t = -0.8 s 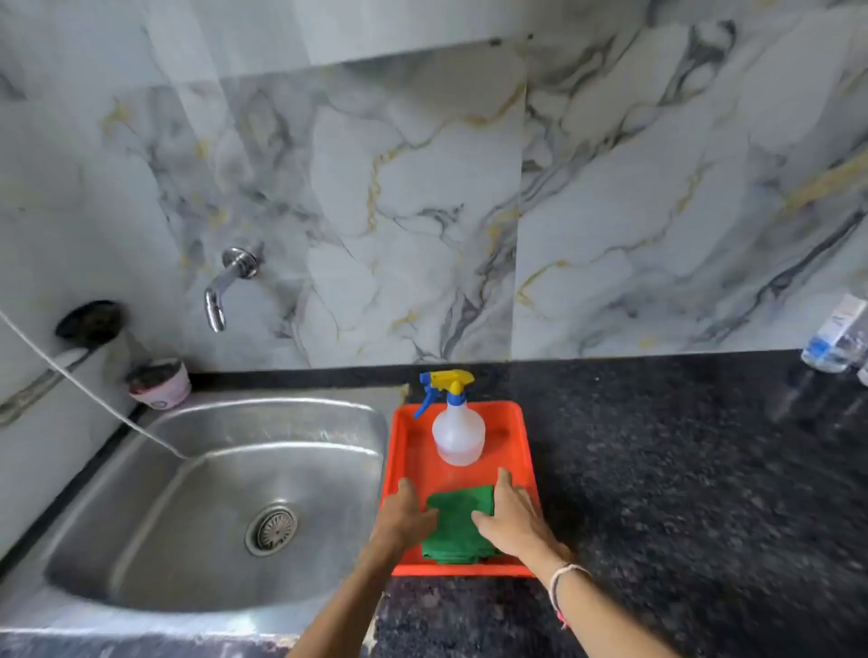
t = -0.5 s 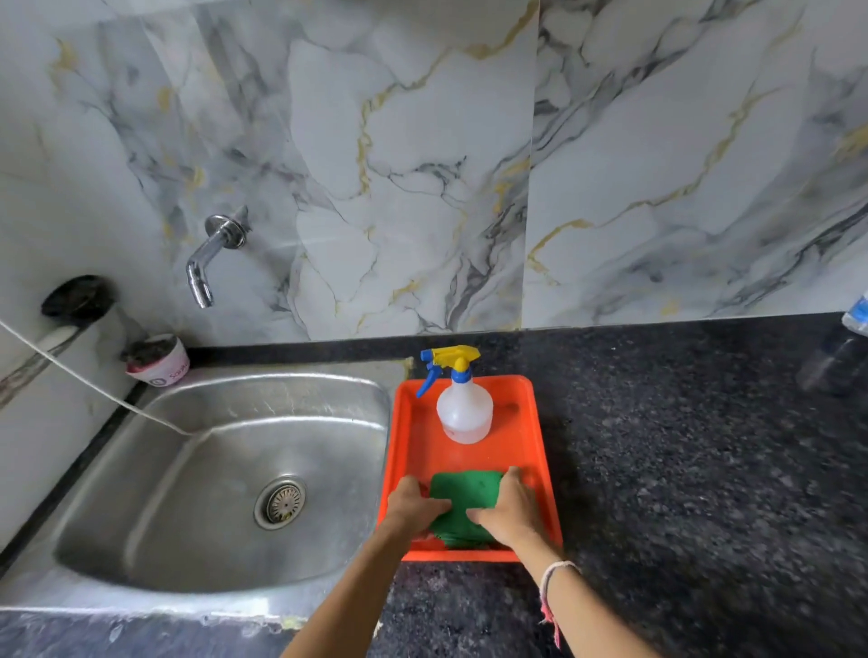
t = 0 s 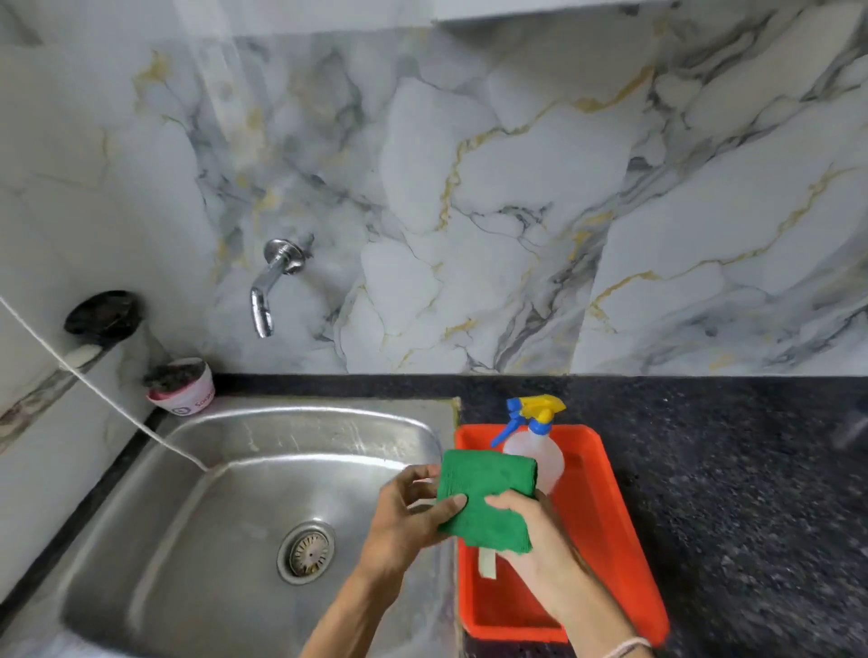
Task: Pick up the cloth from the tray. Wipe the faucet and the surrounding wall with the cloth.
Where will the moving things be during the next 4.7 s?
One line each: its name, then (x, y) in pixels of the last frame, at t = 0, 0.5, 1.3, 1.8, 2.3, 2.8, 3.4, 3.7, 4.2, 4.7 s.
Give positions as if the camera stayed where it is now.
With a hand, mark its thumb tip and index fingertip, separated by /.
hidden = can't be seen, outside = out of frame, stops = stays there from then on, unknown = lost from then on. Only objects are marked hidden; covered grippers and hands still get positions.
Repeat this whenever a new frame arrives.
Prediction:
green folded cloth: (487, 498) (326, 365) (270, 257) (286, 314) (266, 288) (238, 260) (261, 267) (262, 305) (312, 356) (274, 293)
left hand: (461, 503)/(446, 481) (193, 249)/(180, 227) (225, 183)/(202, 140) (226, 185)/(206, 142) stops
right hand: (481, 505)/(475, 476) (320, 380)/(322, 358) (292, 270)/(274, 236) (292, 305)/(279, 309) (288, 282)/(270, 280) (227, 267)/(254, 261) (255, 297)/(263, 269) (263, 329)/(245, 300) (320, 334)/(308, 335) (292, 270)/(267, 283)

